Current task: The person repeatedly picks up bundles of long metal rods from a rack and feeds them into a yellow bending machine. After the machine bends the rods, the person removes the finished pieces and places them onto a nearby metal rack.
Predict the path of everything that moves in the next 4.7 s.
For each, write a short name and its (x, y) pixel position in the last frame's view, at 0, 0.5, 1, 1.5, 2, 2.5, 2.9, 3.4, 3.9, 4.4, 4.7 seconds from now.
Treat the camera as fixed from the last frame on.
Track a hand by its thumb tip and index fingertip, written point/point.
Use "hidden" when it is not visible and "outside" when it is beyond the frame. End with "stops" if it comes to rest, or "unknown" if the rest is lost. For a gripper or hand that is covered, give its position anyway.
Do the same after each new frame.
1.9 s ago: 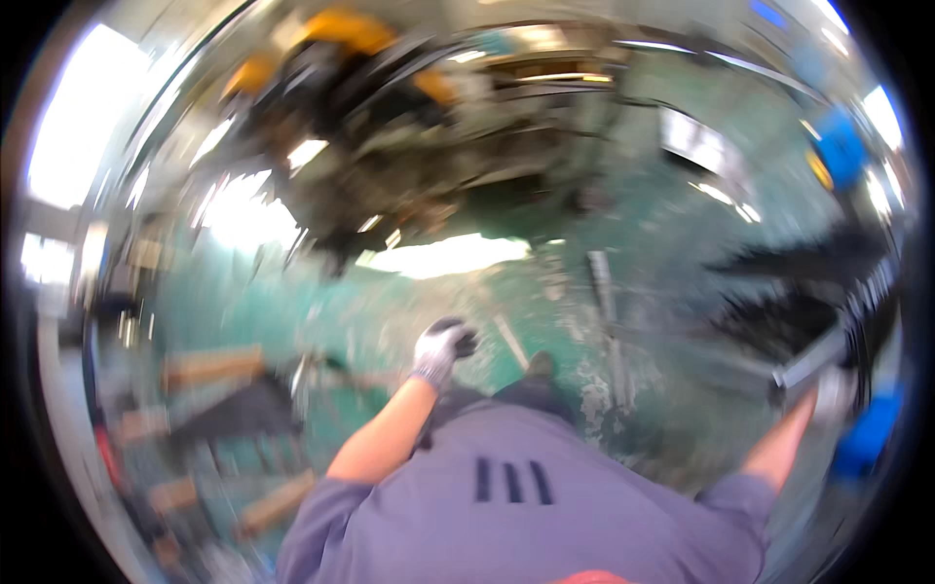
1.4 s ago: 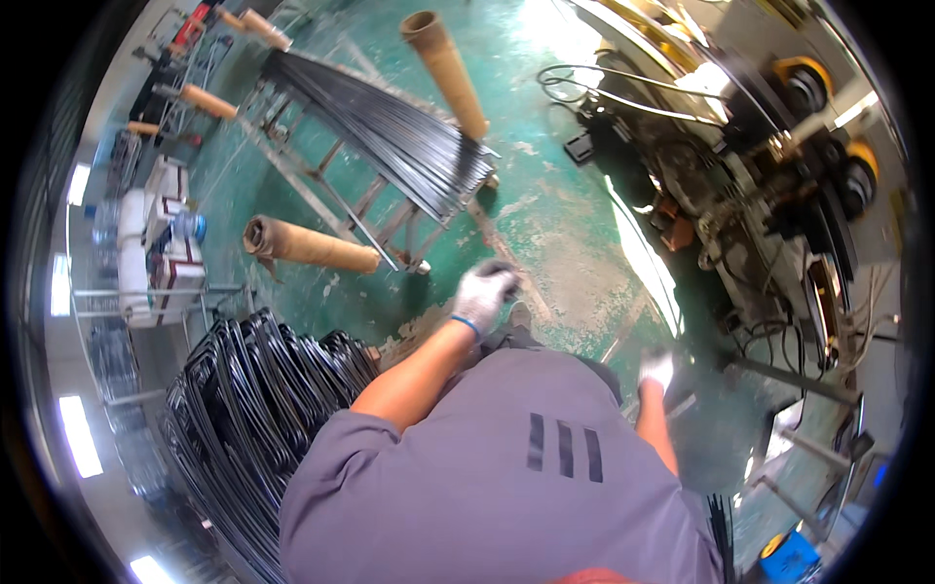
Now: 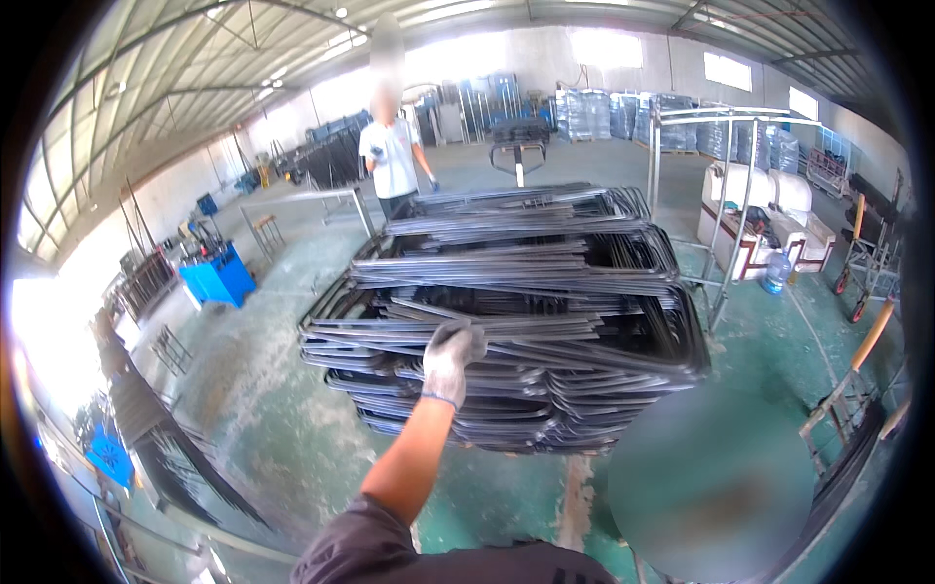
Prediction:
bundle of dark metal rods: hidden hidden hidden hidden hidden (731, 562) (733, 557) (733, 514) (744, 577) outside hidden
left hand: (491, 341)/(496, 344) (577, 453)/(580, 454) (641, 459)/(643, 455) (748, 475)/(754, 463) (751, 467)/(751, 450) (751, 469)/(749, 451) (749, 468)/(750, 453) (754, 472)/(756, 458) outside outside unknown
right hand: (648, 573)/(655, 581) (635, 574)/(639, 582) outside outside outside outside outside (638, 533)/(629, 536) outside outside outside

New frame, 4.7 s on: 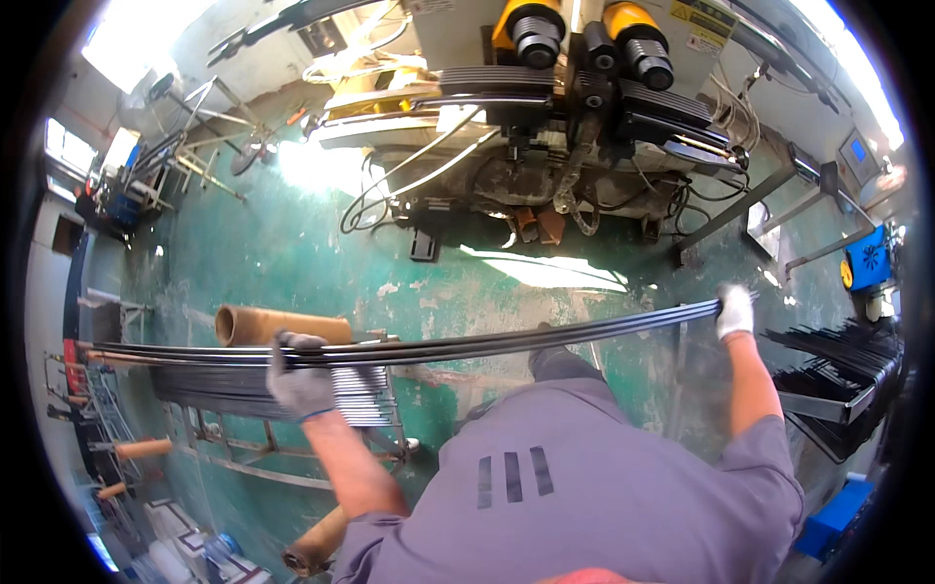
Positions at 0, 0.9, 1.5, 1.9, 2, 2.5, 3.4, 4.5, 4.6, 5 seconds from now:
bundle of dark metal rods: (416, 352) (503, 185) (529, 158) (531, 161) (529, 165) (530, 161) (525, 154) (475, 109) (478, 112) (515, 101)
left hand: (282, 340)/(288, 334) (295, 135)/(306, 129) (324, 106)/(335, 107) (367, 103)/(378, 102) (382, 105)/(387, 102) (370, 100)/(378, 100) (389, 110)/(405, 103) (231, 145)/(243, 143) (233, 139)/(246, 137) (234, 137)/(246, 133)
right hand: (725, 294)/(723, 288) (647, 130)/(646, 137) (582, 106)/(585, 106) (563, 131)/(568, 132) (562, 133)/(567, 129) (574, 111)/(571, 125) (587, 181)/(593, 189) (554, 274)/(556, 279) (553, 263)/(556, 266) (524, 280)/(532, 289)

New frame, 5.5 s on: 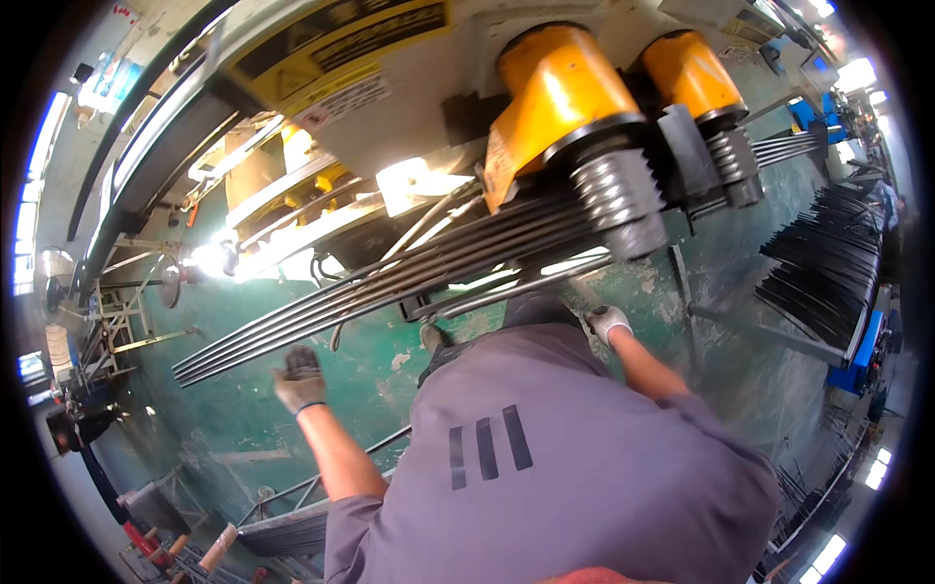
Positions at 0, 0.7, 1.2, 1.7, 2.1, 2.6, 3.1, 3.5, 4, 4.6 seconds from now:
bundle of dark metal rods: (555, 223) (555, 223) (583, 169) (585, 177) (611, 178) (611, 167) (599, 157) (598, 154) (598, 156) (594, 163)
left hand: (271, 369)/(288, 350) (398, 292)/(397, 275) (339, 287)/(333, 288) (283, 303)/(284, 280) (85, 314)/(81, 270) unknown
right hand: (588, 315)/(593, 318) (619, 257)/(617, 256) (664, 184)/(653, 173) (671, 176)/(647, 174) (638, 156)/(632, 151) (622, 131)/(629, 119) (613, 130)/(620, 117) (609, 128)/(615, 115) (604, 136)/(608, 123) (595, 143)/(593, 132)

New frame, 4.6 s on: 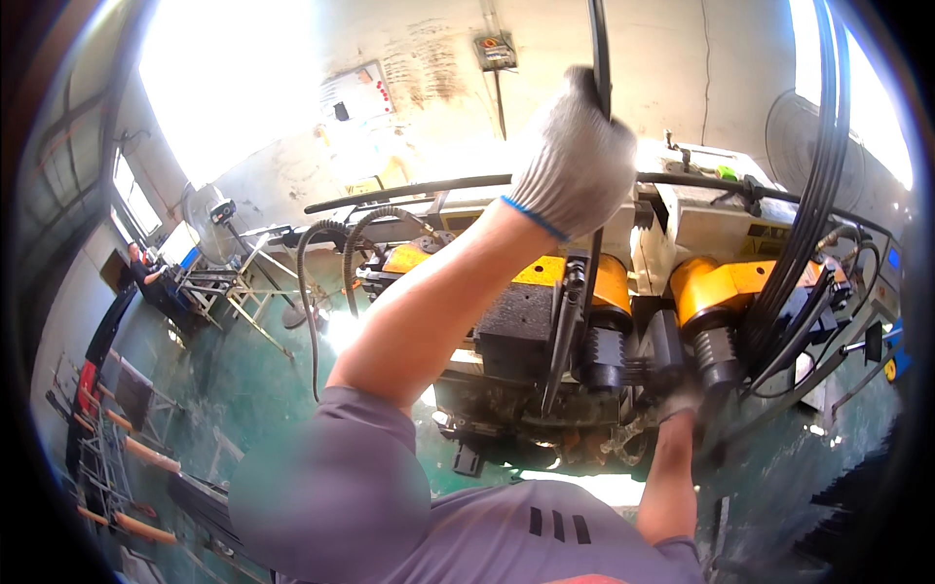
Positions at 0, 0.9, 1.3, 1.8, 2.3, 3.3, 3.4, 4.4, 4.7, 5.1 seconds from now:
bundle of dark metal rods: (637, 371) (612, 382) (611, 387) (694, 473) hidden hidden hidden hidden hidden hidden
left hand: (614, 133)/(604, 108) (561, 150)/(562, 157) (547, 152)/(546, 164) (412, 378)/(433, 340) (645, 574)/(654, 569) outside outside unknown
right hand: (660, 370)/(662, 361) (655, 369)/(658, 364) (648, 373)/(658, 355) (696, 456)/(695, 453) unknown

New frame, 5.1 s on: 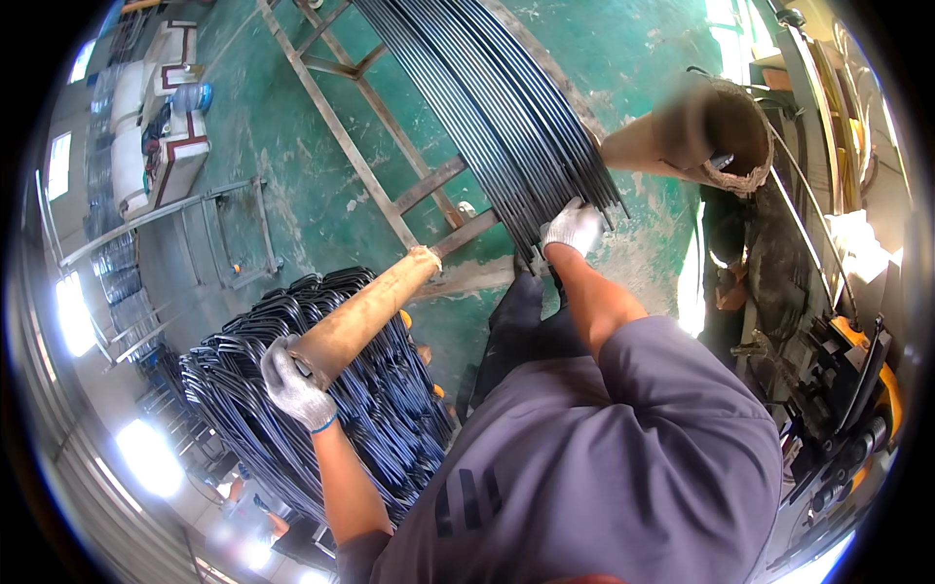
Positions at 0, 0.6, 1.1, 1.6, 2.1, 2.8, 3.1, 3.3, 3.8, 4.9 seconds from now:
bundle of dark metal rods: hidden hidden hidden hidden hidden (463, 100) (466, 105) (462, 103) (508, 124) (808, 399)
left hand: (279, 352)/(285, 342) (280, 349)/(285, 340) (282, 352)/(288, 342) (282, 352)/(287, 343) (285, 350)/(281, 339) (287, 347)/(277, 335) (290, 351)/(279, 339) (313, 364)/(301, 353) (488, 227)/(502, 227) (884, 323)/(886, 315)
right hand: (561, 223)/(576, 210) (559, 222)/(582, 206) (561, 223)/(577, 211) (560, 224)/(570, 214) (561, 220)/(565, 214) (522, 232)/(543, 222) (525, 234)/(537, 227) (527, 238)/(541, 225) (621, 398)/(636, 396) (762, 449)/(765, 449)

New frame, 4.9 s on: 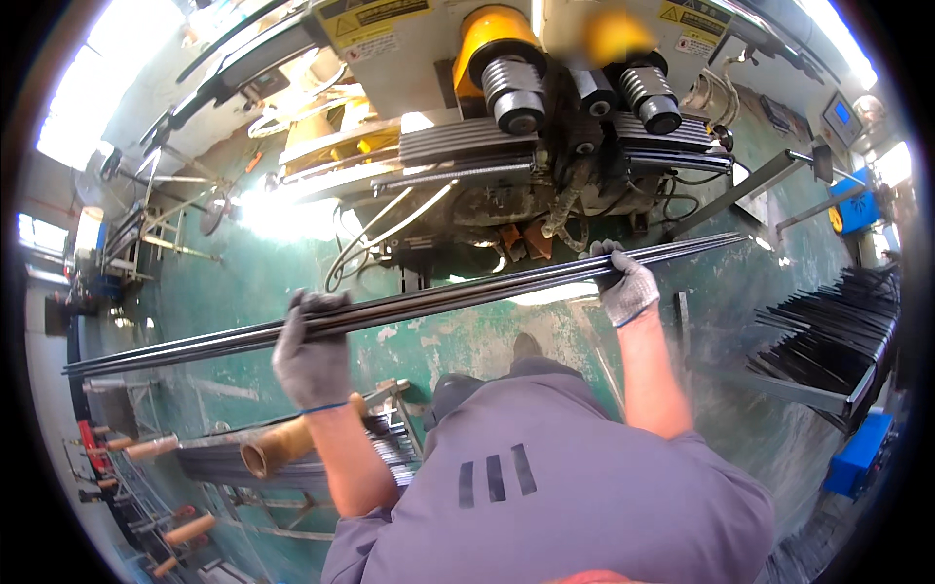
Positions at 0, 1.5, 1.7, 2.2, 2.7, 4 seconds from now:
bundle of dark metal rods: (453, 298) (510, 189) (517, 191) (509, 185) (514, 168) (491, 161)
left hand: (287, 316)/(294, 294) (340, 171)/(341, 164) (310, 172)/(316, 166) (339, 162)/(355, 158) (255, 208)/(276, 194) (195, 227)/(208, 216)
right hand: (617, 254)/(617, 247) (576, 152)/(569, 152) (590, 181)/(582, 187) (589, 214)/(586, 219) (585, 263)/(588, 270) (517, 315)/(521, 316)

